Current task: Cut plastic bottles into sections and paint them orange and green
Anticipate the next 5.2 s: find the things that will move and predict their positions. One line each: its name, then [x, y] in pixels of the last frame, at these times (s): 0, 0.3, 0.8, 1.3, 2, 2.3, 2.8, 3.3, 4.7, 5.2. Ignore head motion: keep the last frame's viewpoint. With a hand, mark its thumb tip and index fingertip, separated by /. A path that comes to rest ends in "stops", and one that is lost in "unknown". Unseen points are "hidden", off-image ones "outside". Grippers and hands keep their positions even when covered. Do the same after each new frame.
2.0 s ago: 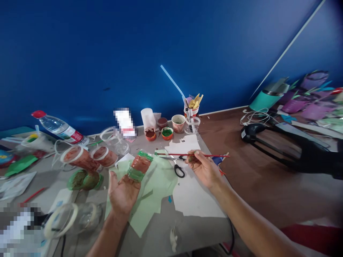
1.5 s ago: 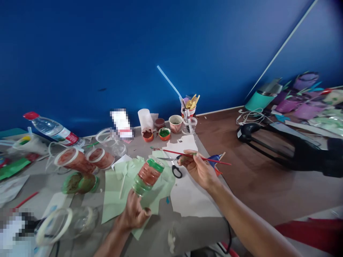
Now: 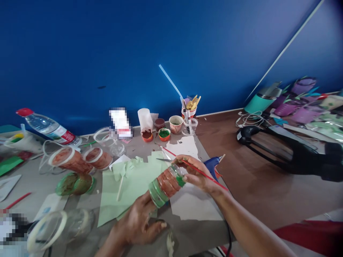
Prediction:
bottle section painted orange with green bands: [167, 185] [163, 183] [145, 169] [138, 166] [135, 165] [137, 167] [139, 167] [137, 167] stops
red paintbrush: [195, 168] [193, 168] [200, 163] [193, 169] [191, 168] [189, 168] [191, 165] [192, 166] stops
left hand: [161, 224]/[167, 195] [138, 191]/[151, 186] [124, 178]/[133, 177] [124, 182]/[131, 171] [115, 180]/[126, 170] [115, 179]/[127, 168] [119, 178]/[129, 168] [111, 176]/[123, 166] [109, 175]/[117, 166] [110, 175]/[117, 165]
right hand: [184, 178]/[177, 160] [182, 181]/[176, 159] [204, 163]/[189, 156] [189, 168]/[183, 165] [188, 166]/[183, 165] [188, 166]/[182, 164] [189, 163]/[183, 162] [190, 163]/[184, 162] stops

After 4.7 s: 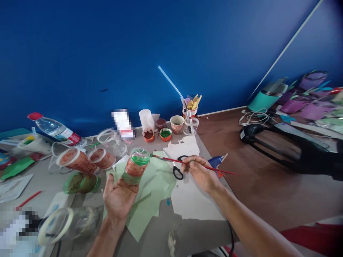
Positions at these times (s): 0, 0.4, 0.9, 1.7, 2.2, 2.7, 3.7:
left hand: [112, 174]/[120, 166] [113, 174]/[120, 164] [112, 173]/[124, 162] [133, 188]/[139, 173] [131, 187]/[136, 173] [128, 188]/[136, 176] [128, 187]/[135, 175]

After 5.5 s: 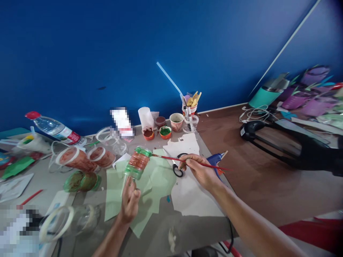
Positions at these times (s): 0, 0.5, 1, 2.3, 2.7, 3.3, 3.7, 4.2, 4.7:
right hand: [186, 161]/[181, 160] [187, 160]/[183, 159] [188, 159]/[184, 158] [192, 157]/[188, 157] [191, 158]/[186, 158] stops

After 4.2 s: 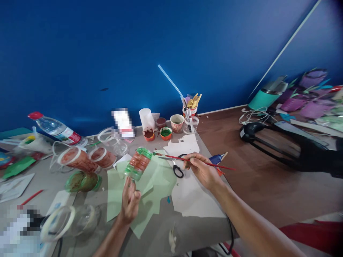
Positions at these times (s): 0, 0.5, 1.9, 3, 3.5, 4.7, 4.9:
bottle section painted orange with green bands: [138, 163] [139, 163] [139, 163] [142, 161] [145, 142] [137, 137] [137, 137]
red paintbrush: [193, 161] [193, 163] [193, 163] [211, 155] [218, 154] [214, 154] [212, 155]
left hand: [137, 189]/[135, 176] [128, 183]/[136, 168] [118, 178]/[135, 164] [133, 166]/[137, 168] [145, 137]/[140, 143] [102, 132]/[102, 133] [94, 138]/[93, 147]
right hand: [190, 160]/[186, 159] [190, 161]/[185, 160] [187, 163]/[183, 161] [205, 152]/[201, 150] [211, 149]/[205, 148] [207, 150]/[201, 148] [205, 151]/[200, 149]

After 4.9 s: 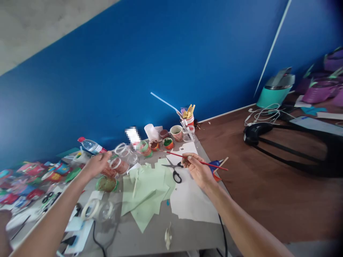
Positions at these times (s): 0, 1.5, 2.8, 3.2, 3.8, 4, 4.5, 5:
red paintbrush: [195, 161] [194, 161] [181, 167] [179, 168] [179, 171] [182, 171] [182, 171] [183, 165]
short orange-painted bottle section with white rim: [120, 166] [123, 161] [154, 154] [152, 155] [148, 156] [147, 155] [154, 155] [154, 157]
left hand: [111, 152]/[112, 158] [111, 157]/[115, 160] [148, 177]/[153, 166] unknown
right hand: [188, 157]/[185, 156] [187, 158]/[184, 157] [177, 167]/[173, 166] [176, 168]/[172, 167] [173, 170]/[170, 169] [175, 170]/[171, 169] [175, 170]/[171, 171] [180, 163]/[176, 164]

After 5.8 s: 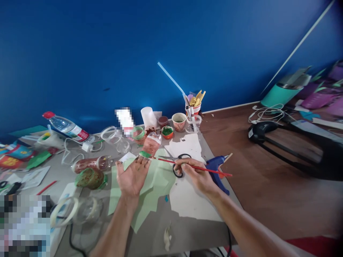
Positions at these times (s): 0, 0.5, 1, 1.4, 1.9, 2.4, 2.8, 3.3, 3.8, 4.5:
red paintbrush: [191, 166] [190, 167] [189, 166] [190, 165] [200, 159] [213, 155] [187, 124] [173, 119] [172, 119] [173, 113]
short orange-painted bottle section with white rim: [151, 146] [148, 145] [147, 144] [147, 145] [146, 145] [147, 149] [150, 150] [153, 152] stops
left hand: [116, 162]/[139, 150] [117, 162]/[137, 152] [116, 162]/[136, 152] [116, 162]/[136, 151] [113, 161]/[134, 150] [137, 162]/[140, 155] [149, 168]/[146, 158] [151, 170]/[148, 159] stops
right hand: [183, 165]/[177, 165] [183, 166]/[176, 165] [182, 165]/[176, 165] [183, 164]/[177, 164] [193, 156]/[189, 152] [196, 148]/[193, 145] [176, 126]/[172, 128] [169, 122]/[166, 125] [168, 122]/[167, 126] [168, 119]/[167, 122]

